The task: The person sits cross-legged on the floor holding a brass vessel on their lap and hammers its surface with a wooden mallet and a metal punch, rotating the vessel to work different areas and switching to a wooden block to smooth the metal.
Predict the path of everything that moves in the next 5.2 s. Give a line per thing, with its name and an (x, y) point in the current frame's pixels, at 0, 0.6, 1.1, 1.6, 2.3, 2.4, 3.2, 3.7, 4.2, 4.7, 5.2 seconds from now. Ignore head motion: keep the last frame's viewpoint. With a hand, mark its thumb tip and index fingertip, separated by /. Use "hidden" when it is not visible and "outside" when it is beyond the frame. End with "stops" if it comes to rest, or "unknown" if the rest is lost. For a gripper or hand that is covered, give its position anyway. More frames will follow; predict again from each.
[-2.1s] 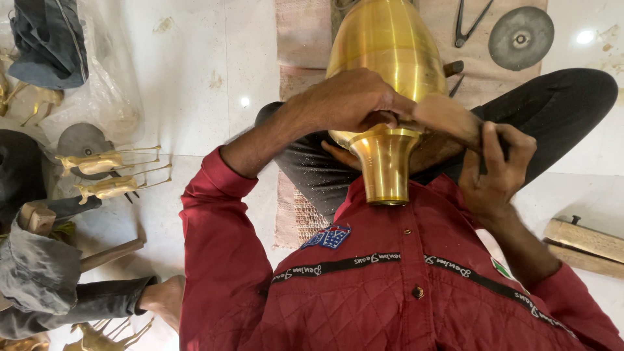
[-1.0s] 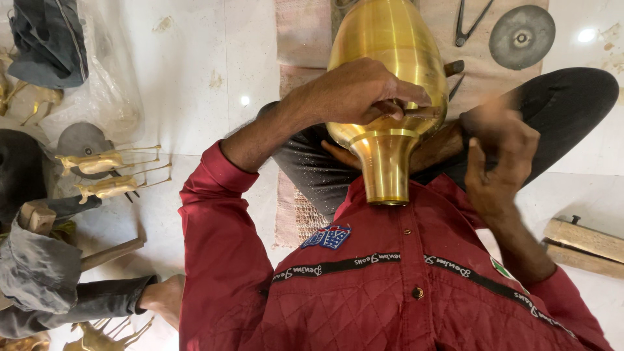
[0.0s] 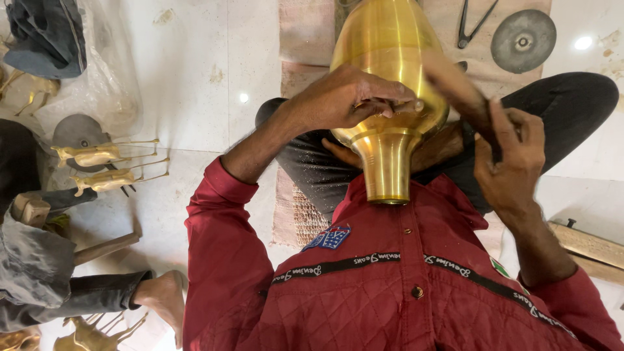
flat wooden mallet: (466, 102) (464, 86) (424, 76) (449, 97) (490, 146) (453, 130) (453, 139) (460, 138) (459, 111) (450, 109) (461, 107)
small metal punch: (409, 107) (395, 92) (369, 100) (387, 106) (404, 128) (404, 128) (396, 128) (396, 128) (384, 114) (397, 109) (391, 108)
left hand: (388, 108)/(415, 94) (381, 108)/(397, 86) (369, 110)/(371, 82) (376, 114)/(393, 96) (383, 122)/(412, 116) (384, 120)/(412, 116) (379, 129)/(399, 120) (378, 134)/(407, 119) (371, 115)/(392, 100) (380, 113)/(404, 98) (376, 114)/(399, 96)
right hand: (480, 138)/(496, 106) (479, 113)/(479, 78) (482, 104)/(459, 66) (486, 126)/(488, 97) (477, 150)/(503, 134) (473, 149)/(490, 130) (469, 151)/(481, 131) (470, 148)/(488, 137) (480, 146)/(487, 113) (482, 140)/(479, 107) (487, 128)/(486, 103)

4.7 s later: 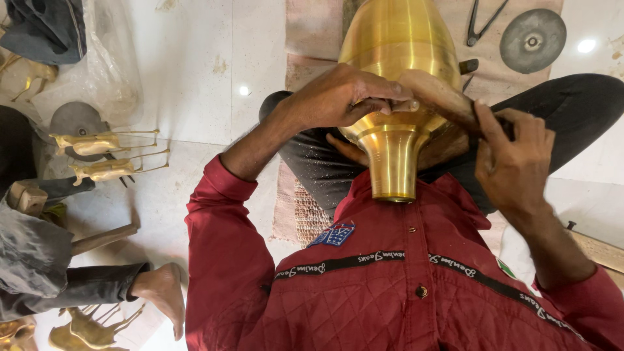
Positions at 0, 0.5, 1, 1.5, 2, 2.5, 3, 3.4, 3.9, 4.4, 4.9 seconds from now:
flat wooden mallet: (456, 107) (469, 105) (446, 74) (425, 57) (409, 63) (455, 74) (456, 87) (493, 91) (437, 81) (396, 60) (376, 60)
small metal punch: (404, 105) (398, 104) (378, 98) (364, 98) (357, 102) (378, 96) (391, 98) (392, 106) (376, 104) (361, 103) (361, 105)
left hand: (387, 109)/(411, 95) (382, 111)/(406, 92) (371, 106)/(383, 80) (366, 109)/(364, 86) (363, 110)/(356, 90) (372, 105)/(379, 79) (375, 109)/(392, 83) (375, 112)/(395, 93) (375, 110)/(388, 91) (363, 112)/(358, 89) (363, 113)/(360, 93)
right hand: (487, 140)/(486, 106) (494, 127)/(495, 102) (506, 94)/(491, 66) (493, 75)/(451, 51) (475, 76)/(423, 49) (498, 105)/(484, 75) (507, 112)/(489, 82) (518, 110)/(515, 81) (491, 92)/(472, 72) (468, 65)/(421, 44) (447, 59)/(397, 55)

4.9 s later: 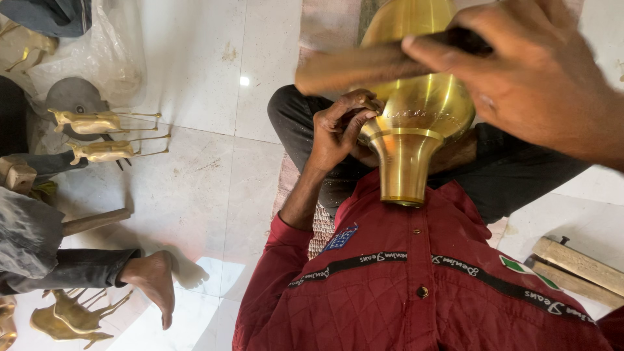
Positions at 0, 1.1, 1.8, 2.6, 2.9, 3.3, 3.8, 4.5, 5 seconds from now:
flat wooden mallet: (395, 61) (390, 53) (339, 66) (424, 66) (441, 76) (461, 109) (510, 143) (470, 103) (524, 101)
small metal punch: (371, 105) (347, 106) (350, 108) (378, 103) (391, 102) (400, 114) (410, 129) (411, 105) (413, 109)
left hand: (372, 114)/(372, 93) (364, 114)/(349, 98) (365, 114)/(349, 101) (381, 112)/(380, 95) (384, 117)/(392, 93) (385, 120)/(403, 105) (395, 123)/(421, 117) (394, 112)/(418, 94) (394, 112)/(415, 96)
right hand: (466, 66)/(417, 57) (423, 55)/(399, 31) (410, 65)/(362, 48) (502, 93)/(444, 59) (497, 109)/(486, 69) (506, 135)/(505, 108) (503, 153)/(529, 138) (488, 143)/(496, 111) (508, 132)/(529, 94)

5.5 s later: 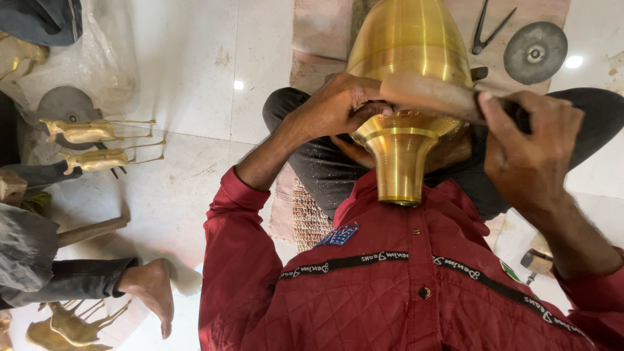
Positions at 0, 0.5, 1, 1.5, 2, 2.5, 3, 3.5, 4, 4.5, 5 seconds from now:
flat wooden mallet: (453, 101) (456, 98) (457, 95) (452, 93) (427, 52) (407, 76) (443, 110) (469, 149) (439, 137) (462, 144) (444, 132)
small metal punch: (404, 107) (401, 104) (389, 103) (380, 100) (372, 97) (368, 104) (381, 117) (394, 132) (395, 131) (395, 130) (389, 122)
left hand: (384, 111)/(407, 93) (382, 111)/(401, 90) (378, 114)/(393, 95) (376, 117)/(389, 98) (370, 111)/(373, 89) (369, 118)/(371, 104) (370, 122)/(389, 109) (368, 140)/(399, 121) (371, 155)/(395, 121) (373, 157)/(400, 120) (368, 158)/(394, 123)
right hand: (497, 126)/(500, 100) (500, 133)/(498, 101) (489, 131)/(485, 96) (485, 118)/(483, 89) (483, 89)/(455, 57) (485, 96)/(436, 81) (489, 129)/(478, 115) (485, 143)/(483, 141) (479, 148)/(471, 140) (486, 142)/(486, 130) (488, 141)/(477, 131)

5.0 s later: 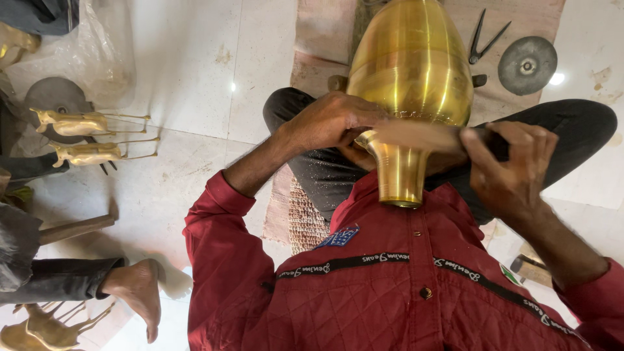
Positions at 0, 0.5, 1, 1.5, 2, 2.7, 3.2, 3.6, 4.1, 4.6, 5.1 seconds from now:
flat wooden mallet: (441, 137) (440, 134) (450, 109) (454, 106) (437, 111) (418, 90) (418, 77) (392, 64) (415, 65) (490, 105) (436, 134)
small metal punch: (388, 126) (382, 118) (376, 110) (387, 113) hidden hidden (365, 110) (355, 108) (331, 106) hidden hidden
left hand: (367, 161)/(393, 126) (361, 129)/(379, 123) (365, 118)/(379, 101) (371, 121)/(390, 102) (368, 122)/(382, 110) (366, 120)/(371, 102) (363, 117)/(363, 106) (361, 119)/(356, 99) (340, 112)/(332, 98) (357, 148)/(362, 162) (365, 171)/(374, 154)
right hand: (483, 148)/(473, 137) (487, 150)/(474, 134) (483, 140)/(473, 111) (501, 135)/(487, 109) (491, 127)/(473, 109) (472, 108)/(443, 83) (461, 87)/(425, 67) (463, 72)/(411, 58) (485, 83)/(438, 59) (442, 143)/(450, 140) (402, 179)/(411, 168)

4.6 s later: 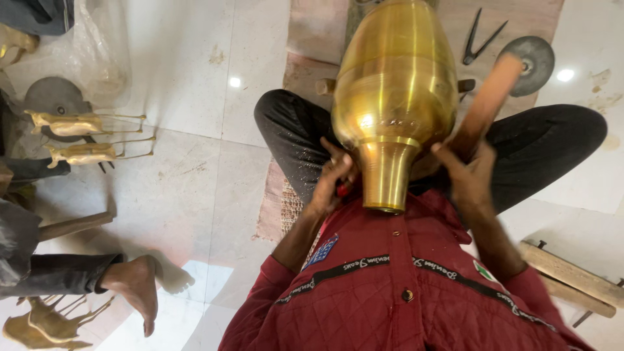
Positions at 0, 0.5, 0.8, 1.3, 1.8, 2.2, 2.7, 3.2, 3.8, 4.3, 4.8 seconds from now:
flat wooden mallet: (485, 107) (430, 135) (414, 146) (420, 149) (438, 149) (493, 130) (451, 129) (443, 132) (454, 143) (477, 148) (463, 136)
small metal punch: hidden hidden hidden hidden hidden (369, 101) (388, 71) (390, 82) (434, 128) (429, 124) (429, 123)
left hand: (351, 149)/(357, 163) (358, 172)/(369, 155) (368, 179)/(364, 158) (371, 188)/(363, 174) (341, 167)/(331, 166) (364, 105)/(374, 96) (388, 91)/(397, 63) (393, 99)/(395, 84) (408, 134)/(442, 121) (405, 131)/(440, 115) (405, 130)/(437, 115)
right hand: (436, 145)/(444, 142) (395, 180)/(405, 169) (394, 187)/(393, 174) (394, 195)/(393, 177) (417, 173)/(416, 178) (453, 167)/(474, 150) (433, 169)/(453, 145) (428, 169)/(450, 144) (449, 173)/(474, 146) (456, 177)/(491, 154) (458, 167)/(487, 142)

